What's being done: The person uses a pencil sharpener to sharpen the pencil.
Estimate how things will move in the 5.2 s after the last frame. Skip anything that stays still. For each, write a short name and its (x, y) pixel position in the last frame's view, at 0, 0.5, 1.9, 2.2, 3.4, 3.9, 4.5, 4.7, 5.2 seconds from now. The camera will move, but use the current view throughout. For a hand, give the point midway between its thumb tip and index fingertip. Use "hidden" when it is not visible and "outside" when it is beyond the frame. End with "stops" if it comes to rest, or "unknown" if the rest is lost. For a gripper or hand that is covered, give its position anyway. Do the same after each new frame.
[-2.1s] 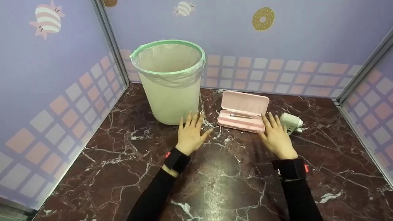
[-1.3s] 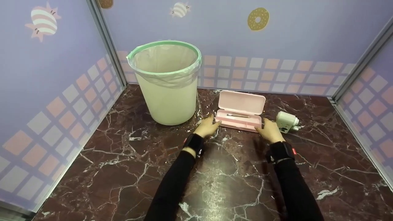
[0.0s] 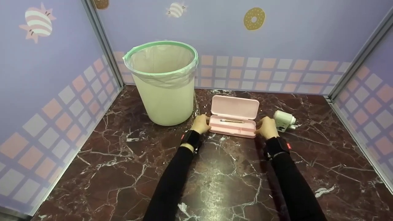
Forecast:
pink pencil case: (233, 118) (229, 125) (220, 134) stops
pencil: (232, 121) (232, 121) (232, 121) (232, 121) (219, 135) (219, 134) (213, 130) stops
left hand: (209, 122) (203, 131) (195, 137) (206, 132) (211, 133) (211, 133) (209, 128) stops
right hand: (254, 127) (250, 134) (242, 144) (242, 144) (242, 144) (247, 137) (273, 113) (276, 113) (278, 113)

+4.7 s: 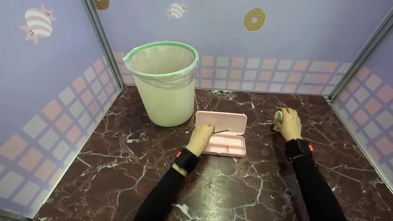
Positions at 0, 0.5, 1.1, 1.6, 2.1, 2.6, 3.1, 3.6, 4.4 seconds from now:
pencil: (218, 132) (217, 132) (215, 131) (214, 130) (214, 132) (221, 135) (235, 137) (243, 137) (249, 138)
white crank pencil sharpener: (282, 122) (283, 122) (282, 123) (278, 131) (270, 139) (264, 142) stops
left hand: (210, 130) (208, 129) (207, 128) (206, 128) (205, 129) (213, 132) (224, 134) (232, 133) (238, 133)
right hand: (277, 113) (279, 114) (277, 116) (273, 124) (265, 132) (261, 137) stops

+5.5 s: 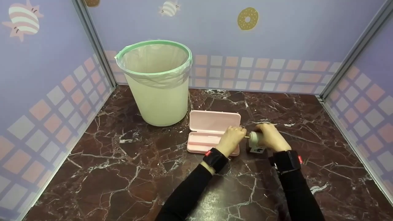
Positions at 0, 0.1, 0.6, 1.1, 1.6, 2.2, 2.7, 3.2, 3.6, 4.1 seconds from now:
left hand: (239, 132) (239, 132) (248, 135) (261, 137) stops
right hand: (254, 135) (254, 135) (263, 139) (270, 143) (271, 151) (277, 141) (272, 126) (269, 129) (268, 138) (268, 149)

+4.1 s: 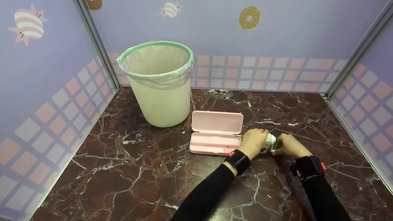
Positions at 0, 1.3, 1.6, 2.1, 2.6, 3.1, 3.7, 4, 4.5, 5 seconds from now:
right hand: (272, 150) (278, 139) (278, 131) (273, 133) (273, 134) (271, 144) (274, 151) (277, 151) (279, 145) (279, 131)

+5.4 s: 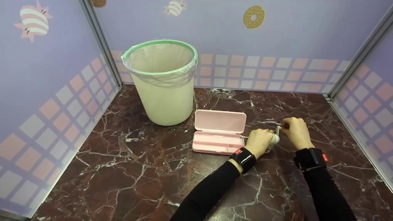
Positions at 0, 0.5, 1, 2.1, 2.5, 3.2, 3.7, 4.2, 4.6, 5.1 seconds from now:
right hand: (279, 127) (274, 135) (273, 138) (277, 151) (280, 150) (280, 141) (281, 130) (278, 126) (275, 133) (275, 138)

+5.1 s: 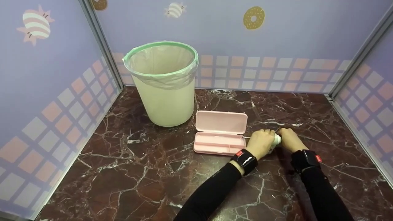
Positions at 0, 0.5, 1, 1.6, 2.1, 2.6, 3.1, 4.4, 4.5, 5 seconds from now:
right hand: (276, 139) (275, 147) (278, 152) (282, 146) (283, 137) (284, 131) (283, 130) (276, 128) stops

